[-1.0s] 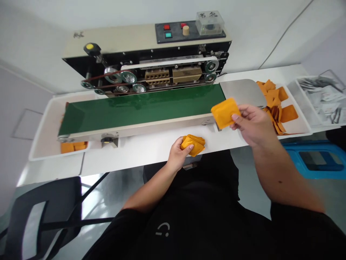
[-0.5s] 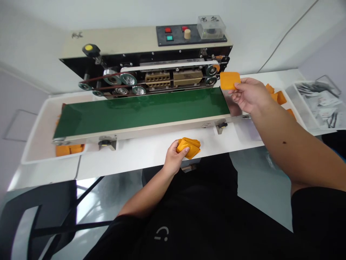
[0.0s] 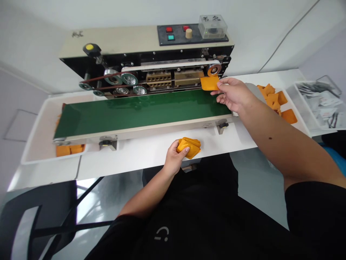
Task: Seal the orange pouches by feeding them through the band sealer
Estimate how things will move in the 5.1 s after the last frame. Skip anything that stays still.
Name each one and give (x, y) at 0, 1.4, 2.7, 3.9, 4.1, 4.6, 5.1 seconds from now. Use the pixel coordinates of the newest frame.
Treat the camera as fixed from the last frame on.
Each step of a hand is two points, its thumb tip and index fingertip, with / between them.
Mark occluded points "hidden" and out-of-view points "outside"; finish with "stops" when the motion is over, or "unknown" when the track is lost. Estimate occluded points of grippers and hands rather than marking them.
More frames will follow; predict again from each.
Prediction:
orange pouch: (210, 83) (147, 92) (147, 92) hidden hidden hidden hidden
stack of orange pouches: (189, 147) (198, 147) (194, 145) (198, 148) (198, 149) (201, 151) (198, 150)
orange pouch: hidden hidden (234, 81) (183, 87) stops
orange pouch: hidden hidden hidden (203, 137) (205, 139) (213, 143) (240, 109)
left hand: (189, 147)/(186, 142) (199, 148)/(194, 139) (192, 147)/(188, 140) (199, 146)/(195, 139) (200, 147)/(195, 141) (204, 151)/(199, 145) (200, 149)/(196, 145)
right hand: (216, 84)/(218, 83) (207, 144)/(207, 145) (237, 87)/(242, 80) (206, 139)/(207, 137) (209, 137)/(211, 136) (211, 142)/(210, 141) (234, 108)/(242, 95)

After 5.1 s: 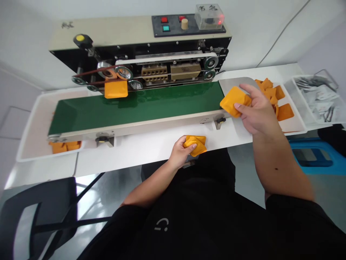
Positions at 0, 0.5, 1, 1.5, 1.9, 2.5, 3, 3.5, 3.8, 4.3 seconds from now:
orange pouch: (235, 102) (232, 75) (213, 74) (90, 90) stops
orange pouch: hidden hidden hidden hidden hidden (208, 138) (218, 124) (235, 77) (223, 74) (201, 78)
right hand: (231, 102)/(239, 89) (237, 80)/(240, 75) (215, 72)/(219, 73) (220, 123)/(225, 129) (205, 141)/(205, 142) (209, 140)/(208, 133) (220, 127)/(221, 123) (238, 84)/(238, 81) (227, 78)/(226, 76) (234, 95)/(239, 88)

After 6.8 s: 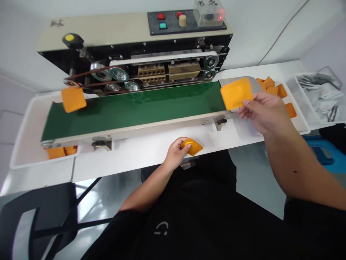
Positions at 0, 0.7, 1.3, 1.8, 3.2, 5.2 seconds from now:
orange pouch: (236, 94) (213, 74) (186, 82) (186, 82) (186, 82) hidden
orange pouch: (192, 147) (189, 145) (194, 143) (200, 142) (208, 75) (50, 112)
right hand: (239, 105)/(241, 107) (220, 81)/(221, 80) (203, 144)/(202, 137) (202, 144)/(204, 145) (218, 78)/(219, 79) unknown

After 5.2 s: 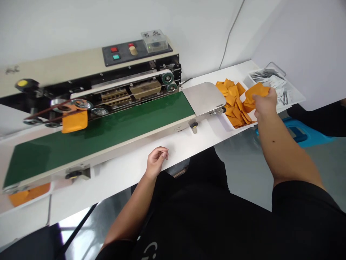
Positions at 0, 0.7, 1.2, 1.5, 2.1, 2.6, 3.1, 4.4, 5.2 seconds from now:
stack of orange pouches: hidden (188, 145) (182, 151) (179, 151) (172, 150) (172, 151) (176, 149) (166, 147) (163, 147)
orange pouch: hidden hidden (185, 142) (190, 106) (174, 89) (158, 96) stops
orange pouch: hidden hidden hidden hidden hidden hidden hidden (189, 95) (164, 93)
left hand: (166, 153)/(167, 151) (189, 153)/(186, 144) (181, 155)/(180, 148) (177, 155)/(177, 149) (170, 153)/(171, 149) (170, 153)/(171, 149) (172, 152)/(172, 146) (165, 150)/(164, 147) (162, 150)/(161, 147)

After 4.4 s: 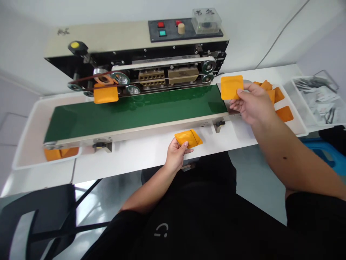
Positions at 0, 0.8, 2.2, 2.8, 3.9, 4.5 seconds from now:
orange pouch: (232, 87) (201, 80) (201, 80) (201, 80) (201, 80) hidden
orange pouch: hidden hidden (220, 120) (221, 78) (173, 85) (173, 85)
orange pouch: hidden hidden (189, 140) (184, 138) (196, 141) (230, 98)
left hand: (188, 142)/(185, 138) (185, 141)/(182, 137) (191, 143)/(187, 139) (187, 142)/(184, 138) (198, 144)/(196, 143) (191, 143)/(191, 141)
right hand: (235, 91)/(235, 91) (222, 85)/(225, 87) (224, 122)/(229, 120) (226, 84)/(228, 78) (204, 140)/(205, 133) (227, 100)/(230, 106)

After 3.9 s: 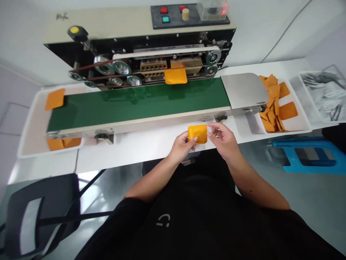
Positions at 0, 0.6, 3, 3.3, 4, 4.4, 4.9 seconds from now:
orange pouch: (198, 134) (237, 81) (80, 93) (80, 93) (80, 93) (80, 93) hidden
stack of orange pouches: hidden hidden hidden (313, 101) (206, 171) (210, 173) (211, 147)
left hand: (199, 137)/(198, 136) (193, 136)/(193, 134) (188, 139)/(187, 139) (192, 139)/(190, 139) (208, 163)/(207, 158) (211, 173)/(209, 164) (209, 151)/(204, 142)
right hand: (206, 133)/(207, 126) (231, 93)/(233, 99) unknown

